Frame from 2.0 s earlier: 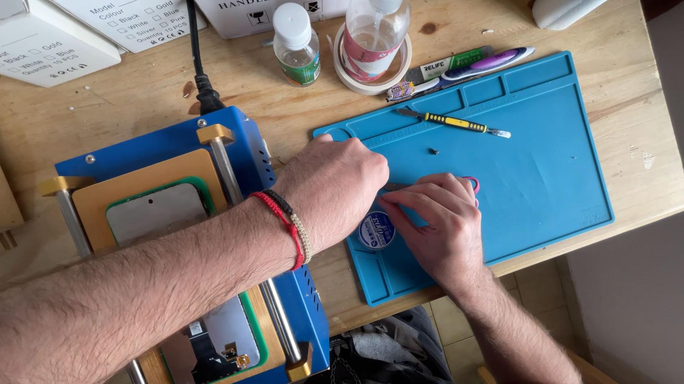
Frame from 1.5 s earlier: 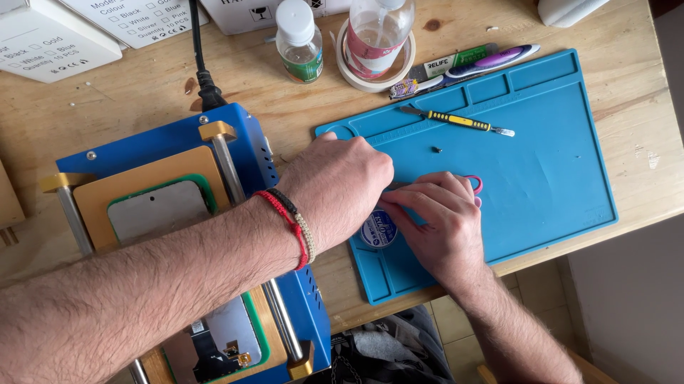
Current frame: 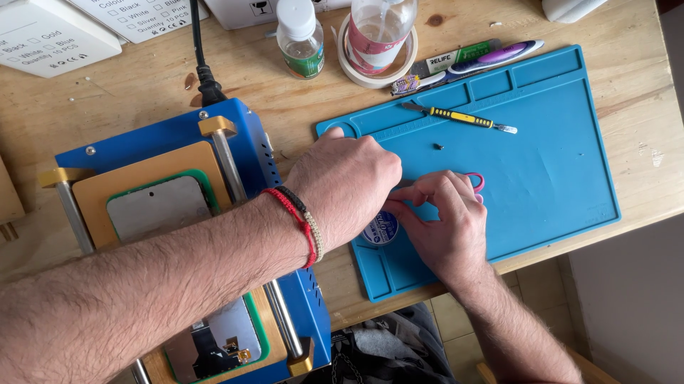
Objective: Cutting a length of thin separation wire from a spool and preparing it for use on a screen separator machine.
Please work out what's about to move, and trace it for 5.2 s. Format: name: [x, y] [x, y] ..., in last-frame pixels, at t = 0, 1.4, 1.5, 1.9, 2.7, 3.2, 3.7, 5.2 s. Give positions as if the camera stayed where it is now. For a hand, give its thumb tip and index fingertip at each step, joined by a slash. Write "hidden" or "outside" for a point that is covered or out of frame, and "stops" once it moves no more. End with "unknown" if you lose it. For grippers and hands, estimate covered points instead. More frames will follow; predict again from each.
tiny dark screw: [438, 146] hidden hidden hidden [393, 194] [399, 192] [403, 191] hidden
left hand: [372, 174]/[375, 194] [379, 176]/[380, 193] [380, 176]/[381, 193] [388, 178]/[387, 196] [380, 186]/[376, 191] [384, 194]/[379, 188] [385, 185]/[390, 191] [379, 200]/[393, 215]
right hand: [389, 199]/[415, 204] [387, 206]/[394, 192] [386, 206]/[393, 192] [389, 205]/[397, 191] [388, 204]/[399, 189] [395, 196]/[408, 185] [399, 196]/[414, 184] [411, 200]/[420, 190]

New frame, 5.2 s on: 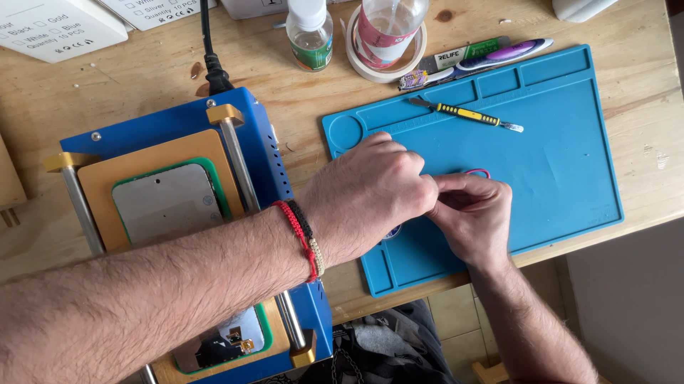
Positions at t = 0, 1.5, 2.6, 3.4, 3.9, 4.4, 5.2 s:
small metal wire handle: hidden [402, 188] hidden hidden [403, 182] [402, 188] [401, 171]
yellow and black pry tool: [467, 114] [467, 114] [467, 114] [467, 114] [467, 114] [467, 114] [553, 148]
tiny dark screw: hidden [413, 191] hidden hidden [413, 181] [412, 190] [410, 171]
left hand: [384, 196]/[398, 211] [396, 191]/[373, 202] [394, 183]/[396, 209] [374, 189]/[378, 205] [377, 183]/[370, 198] [381, 186]/[368, 208] [330, 177]/[352, 194]
right hand: [415, 197]/[425, 187] [406, 197]/[421, 186] [410, 192]/[418, 195] [414, 199]/[422, 187] [401, 209]/[399, 170] [418, 188]/[413, 185] [531, 155]/[555, 121]

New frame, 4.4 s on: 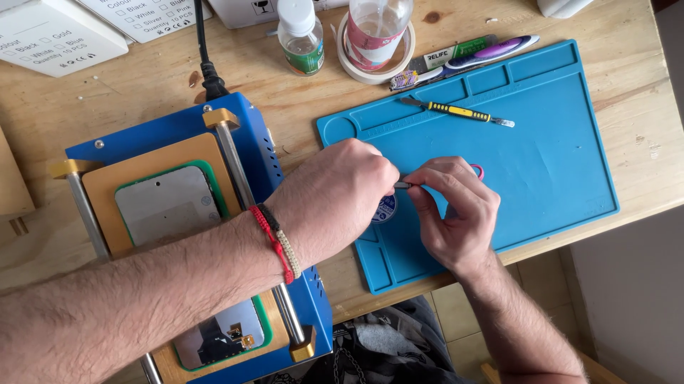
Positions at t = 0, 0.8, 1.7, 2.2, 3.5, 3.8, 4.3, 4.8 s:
small metal wire handle: [399, 185] [396, 167] [401, 176] [404, 175] [402, 168] [400, 171] [403, 173] [396, 168]
yellow and black pry tool: [457, 111] [542, 139] [518, 157] [519, 164] [514, 180] [516, 175] [508, 169] [486, 166]
tiny dark screw: [408, 186] [405, 167] [411, 177] [413, 175] [410, 168] [408, 171] [410, 173] [403, 167]
left hand: [379, 183]/[366, 206] [328, 176]/[350, 192] [350, 183]/[373, 201] [367, 179]/[385, 195] [355, 169]/[382, 184] [352, 176]/[366, 197] [354, 178]/[366, 202] [372, 159]/[374, 201]
right hand: [414, 184]/[409, 182] [521, 146]/[544, 113] [486, 168]/[516, 142] [502, 156]/[522, 157] [503, 182]/[514, 176] [503, 169]/[519, 171] [495, 161]/[504, 162] [481, 156]/[477, 167]

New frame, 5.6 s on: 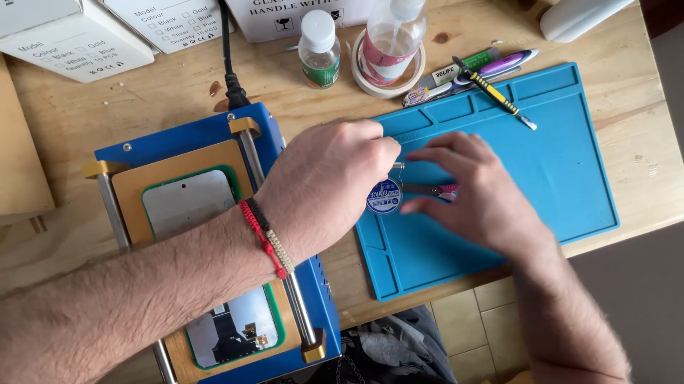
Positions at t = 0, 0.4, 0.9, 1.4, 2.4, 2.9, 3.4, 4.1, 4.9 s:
round wire spool with blue label: [384, 195] [390, 200] [461, 232] [124, 240] hidden hidden hidden outside outside
small metal wire handle: [397, 165] [378, 169] [304, 209] outside outside outside [172, 305] [283, 149] [302, 131]
tiny dark screw: [403, 165] [387, 169] [327, 203] outside outside hidden hidden [281, 140] [307, 120]
left hand: [351, 164]/[363, 178] [369, 167]/[348, 184] [301, 205]/[305, 198] outside outside unknown
right hand: [400, 213]/[406, 156] [383, 200]/[394, 180] [463, 209]/[454, 202] [297, 165]/[287, 122] outside outside [151, 364]/[216, 323] [288, 142]/[285, 148] [294, 141]/[305, 135]

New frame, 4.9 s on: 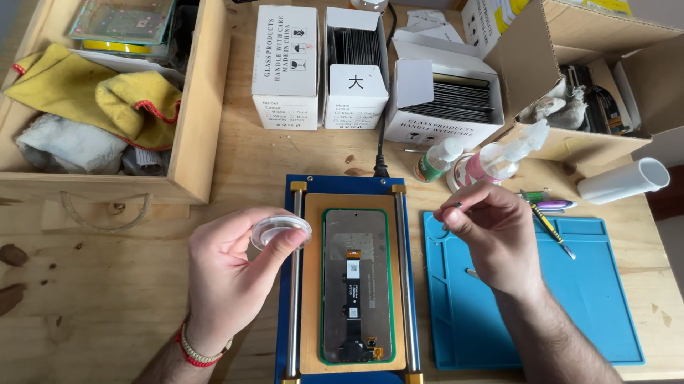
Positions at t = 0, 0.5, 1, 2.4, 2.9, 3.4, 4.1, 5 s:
round wire spool with blue label: [281, 231] [274, 232] [268, 236] [252, 228] [245, 270] [235, 291] [248, 234] [241, 244]
small metal wire handle: [452, 210] [468, 204] [460, 223] hidden hidden hidden hidden hidden
tiny dark screw: [458, 205] [476, 197] [464, 216] hidden hidden hidden hidden hidden
left hand: [303, 233]/[297, 228] [298, 230]/[289, 234] [273, 237]/[292, 219] [293, 219]/[277, 227] [286, 264]/[271, 269] [277, 289]/[257, 295] [285, 223]/[274, 229] [271, 235]/[268, 238]
right hand: [445, 215]/[451, 213] [468, 208]/[465, 207] [455, 226]/[452, 211] [506, 289]/[504, 299] [511, 306]/[507, 301] [478, 282]/[479, 292] [480, 287]/[487, 300] [443, 250]/[452, 253]

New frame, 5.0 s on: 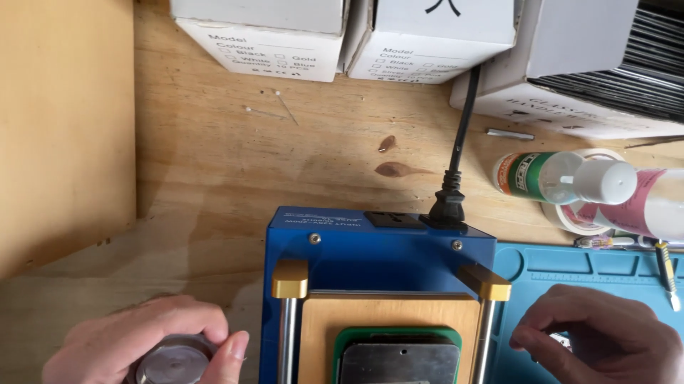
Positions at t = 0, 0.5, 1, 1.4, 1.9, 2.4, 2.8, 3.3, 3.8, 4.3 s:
round wire spool with blue label: [174, 364] [176, 363] [177, 367] [165, 367] [163, 370] [150, 366] [125, 372] [160, 367] [173, 368] [179, 368]
small metal wire handle: hidden hidden hidden hidden hidden hidden [530, 349] [517, 354] outside hidden
left hand: [234, 320]/[227, 339] [233, 332]/[229, 343] [236, 345]/[223, 357] [227, 339]/[214, 347] [220, 350]/[204, 366] [212, 347]/[180, 371] [196, 356]/[154, 380] [225, 340]/[183, 374] [235, 336]/[206, 364] [241, 336]/[213, 362]
right hand: [511, 333]/[524, 338] [506, 336]/[522, 345] [507, 345]/[518, 345] [501, 343]/[512, 349] [505, 344]/[517, 351] [497, 352]/[511, 360] [500, 353]/[513, 362] [492, 355]/[496, 367] outside outside

